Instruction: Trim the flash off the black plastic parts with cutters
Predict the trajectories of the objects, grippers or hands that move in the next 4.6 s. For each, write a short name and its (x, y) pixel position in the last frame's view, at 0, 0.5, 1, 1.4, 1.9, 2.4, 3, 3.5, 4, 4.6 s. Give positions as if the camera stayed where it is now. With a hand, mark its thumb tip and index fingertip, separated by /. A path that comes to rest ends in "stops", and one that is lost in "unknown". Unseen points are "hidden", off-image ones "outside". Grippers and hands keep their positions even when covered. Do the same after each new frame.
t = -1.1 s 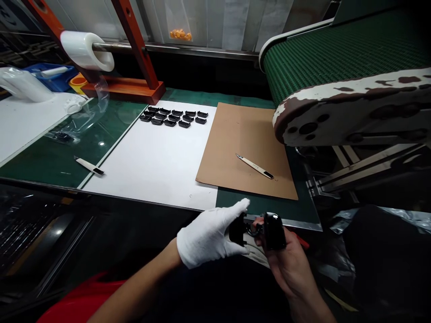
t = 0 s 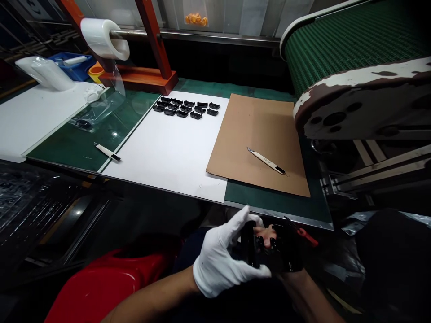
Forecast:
glossy black plastic part: (246, 244) (250, 243) (238, 234) (240, 239) (245, 200) (232, 168) stops
glossy black plastic part: (288, 248) (274, 244) (275, 233) (256, 236) (318, 230) (277, 226) (254, 224) (246, 237) (247, 268) (233, 232)
small black plastic sprue: (266, 246) (262, 240) (256, 231) (248, 237) (312, 257) (297, 234) (273, 226) (260, 235) (254, 233) (247, 231)
left hand: (270, 275)/(247, 206) (281, 285)/(248, 205) (259, 253)/(261, 221) (246, 251)/(251, 237) (254, 212)/(253, 180) unknown

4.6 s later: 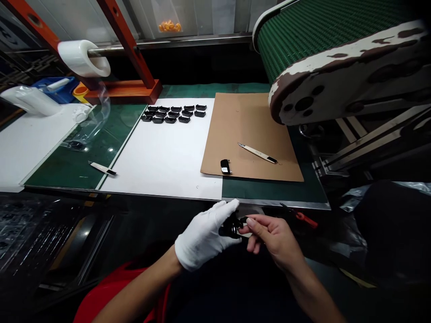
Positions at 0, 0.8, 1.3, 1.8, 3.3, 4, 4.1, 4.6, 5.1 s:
glossy black plastic part: (230, 226) (230, 220) (242, 218) (233, 210) (227, 219) (239, 220) (240, 220) (242, 217) (241, 214)
small black plastic sprue: (244, 223) (264, 213) hidden hidden hidden hidden hidden hidden hidden
cream utility knife: (259, 153) (259, 153) (259, 153) (259, 153) (257, 214) (259, 212) (259, 211) (258, 211) (257, 214)
left hand: (239, 236)/(239, 203) (234, 231)/(234, 199) (253, 240)/(241, 195) (242, 224)/(231, 188) (265, 250)/(237, 182) (269, 251)/(245, 183) (268, 248)/(246, 183) (265, 243)/(244, 183) (264, 239)/(244, 185)
right hand: (246, 219)/(239, 223) (271, 214)/(267, 214) unknown

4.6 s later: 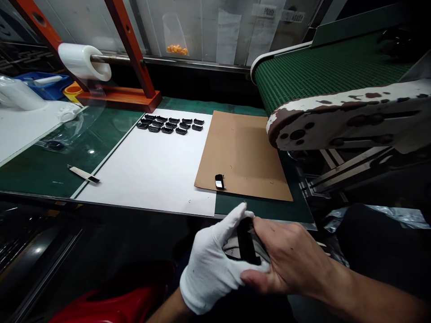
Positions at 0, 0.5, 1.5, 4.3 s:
glossy black plastic part: (220, 181) (220, 181) (220, 181) (210, 237)
glossy black plastic part: (246, 240) (245, 238) (241, 235) (180, 190)
cream utility knife: (256, 232) (255, 235) (281, 258) (246, 245)
left hand: (265, 268)/(245, 203) (263, 263)/(244, 204) (266, 271)/(237, 200) (231, 266)/(214, 205)
right hand: (243, 280)/(250, 238) (241, 273)/(255, 244) (303, 236)/(266, 254) (226, 267)/(244, 256)

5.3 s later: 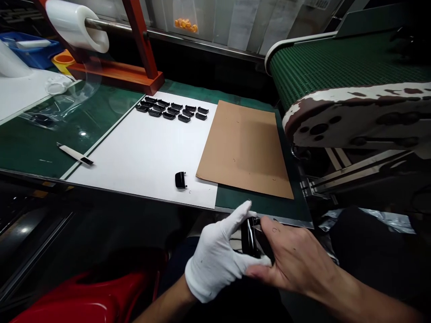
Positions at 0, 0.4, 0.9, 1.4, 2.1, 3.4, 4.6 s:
glossy black plastic part: (249, 238) (257, 237) stops
left hand: (267, 263)/(248, 199) (278, 262)/(254, 202) (279, 262)/(251, 205) (279, 260)/(252, 205) (280, 260)/(253, 206) (281, 262)/(249, 199) (279, 255)/(253, 203)
right hand: (247, 271)/(258, 234) (254, 271)/(266, 236) (257, 268)/(267, 236) (260, 269)/(269, 239) (261, 268)/(269, 242) (261, 275)/(276, 244) (272, 276)/(275, 261)

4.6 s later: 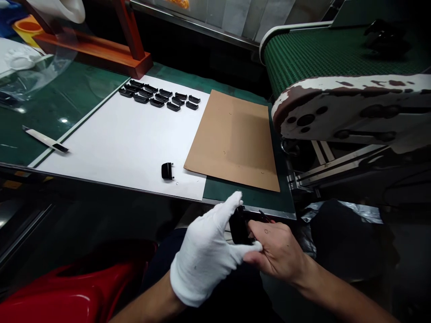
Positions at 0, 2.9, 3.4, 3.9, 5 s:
glossy black plastic part: (238, 227) hidden hidden hidden (168, 173)
cream utility knife: (264, 218) hidden hidden hidden (274, 233)
pair of black plastic parts joined by a sprue: (387, 39) hidden outside hidden (262, 210)
left hand: (259, 244)/(237, 194) (426, 50)/(384, 27) (401, 36)/(390, 8) (353, 68)/outside (201, 206)/(206, 182)

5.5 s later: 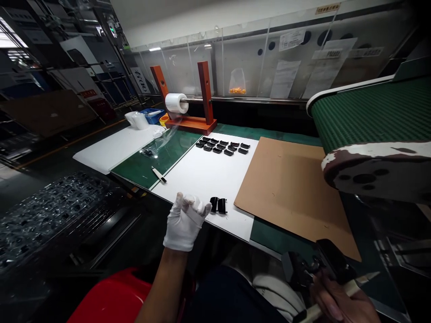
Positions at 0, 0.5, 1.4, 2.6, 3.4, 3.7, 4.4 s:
cream utility knife: (337, 302) (332, 298) (311, 311) (344, 313) hidden hidden outside
pair of black plastic parts joined by a sprue: (318, 266) (314, 264) (331, 277) (301, 303) (297, 307) (297, 294) outside
left hand: (181, 189)/(187, 205) (186, 197)/(175, 218) outside/(291, 229) (289, 309)/(291, 268) outside/(292, 273) outside/(289, 263) outside

